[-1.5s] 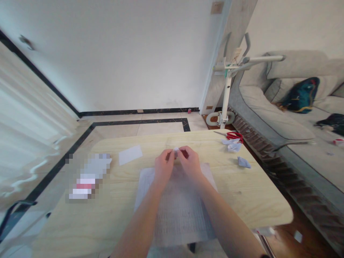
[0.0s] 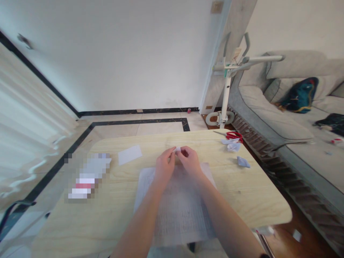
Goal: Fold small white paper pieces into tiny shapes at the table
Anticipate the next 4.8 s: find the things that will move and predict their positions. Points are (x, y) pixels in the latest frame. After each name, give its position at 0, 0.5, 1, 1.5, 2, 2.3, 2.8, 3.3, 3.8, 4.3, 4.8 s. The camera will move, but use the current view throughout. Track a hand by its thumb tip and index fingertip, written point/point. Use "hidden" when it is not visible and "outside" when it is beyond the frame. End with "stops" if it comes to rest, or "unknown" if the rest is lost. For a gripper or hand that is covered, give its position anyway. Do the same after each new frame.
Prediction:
left hand: (174, 153)/(177, 148) (177, 157)/(180, 148) (178, 157)/(181, 147) (176, 153)/(176, 146) (175, 152)/(172, 143) (176, 152)/(172, 147) (174, 150)/(175, 152) (173, 150)/(172, 150) (173, 149)/(171, 147) (175, 150)/(177, 152) (176, 151)/(178, 152)
right hand: (179, 152)/(177, 153) (180, 151)/(180, 155) (181, 150)/(180, 155) (184, 148)/(181, 150) (179, 151)/(177, 145) (180, 149)/(179, 149) (180, 149)/(180, 149) (180, 149)/(180, 147) (181, 149)/(182, 145) (179, 149)/(177, 150) (181, 147)/(180, 149)

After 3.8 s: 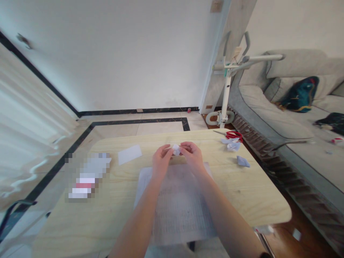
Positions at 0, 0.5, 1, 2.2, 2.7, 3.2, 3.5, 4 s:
left hand: (172, 149)/(171, 146) (175, 150)/(177, 152) (176, 150)/(178, 151) (173, 149)/(177, 151) (174, 150)/(178, 152) (174, 150)/(178, 153) (174, 151)/(176, 155) (177, 152)/(179, 153)
right hand: (181, 148)/(182, 145) (179, 148)/(177, 150) (181, 147)/(180, 149) (178, 149)/(177, 151) (180, 149)/(179, 152) stops

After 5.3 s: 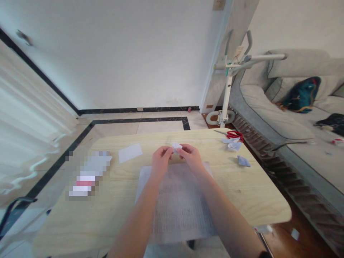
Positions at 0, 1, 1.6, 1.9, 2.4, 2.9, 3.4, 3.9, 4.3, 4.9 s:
left hand: (172, 148)/(174, 152) (173, 149)/(174, 154) (177, 153)/(178, 146) (174, 149)/(174, 144) (174, 148)/(177, 147) (174, 148)/(176, 146) (174, 148)/(174, 145) (172, 147)/(173, 145) (172, 147)/(173, 146) (169, 146)/(170, 146)

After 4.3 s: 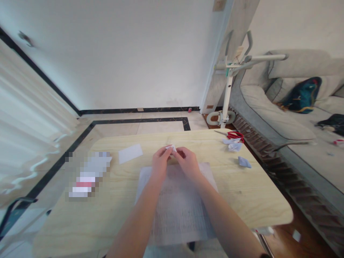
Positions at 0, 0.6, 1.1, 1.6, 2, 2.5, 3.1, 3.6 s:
left hand: (172, 148)/(173, 146) (169, 146)/(170, 146) (171, 147)/(172, 146) (172, 147)/(173, 147) (172, 148)/(172, 147) (171, 148)/(171, 148) (174, 149)/(175, 151) (173, 149)/(172, 155)

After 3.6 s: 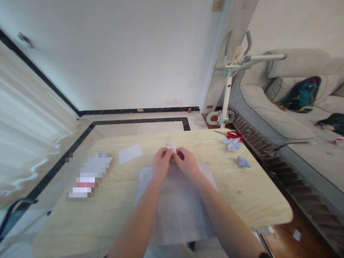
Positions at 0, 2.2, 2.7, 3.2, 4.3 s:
small folded white paper: (172, 149) (183, 149) (185, 149) (185, 148) (170, 149)
right hand: (175, 154)/(174, 156) (185, 146)/(185, 148) (187, 146)/(186, 148) (187, 146)/(187, 148) (174, 148)/(172, 149)

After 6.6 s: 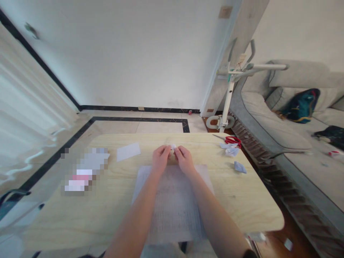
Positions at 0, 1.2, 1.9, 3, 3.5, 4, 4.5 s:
left hand: (171, 146)/(170, 156) (174, 149)/(173, 159) (173, 152)/(174, 158) (175, 153)/(174, 161) (176, 153)/(175, 161) (178, 152)/(177, 160) (176, 150)/(177, 159)
right hand: (176, 148)/(175, 156) (179, 146)/(179, 153) (182, 146)/(182, 151) (180, 147)/(182, 154) (181, 146)/(183, 154) (179, 148)/(181, 153) (181, 147)/(179, 151)

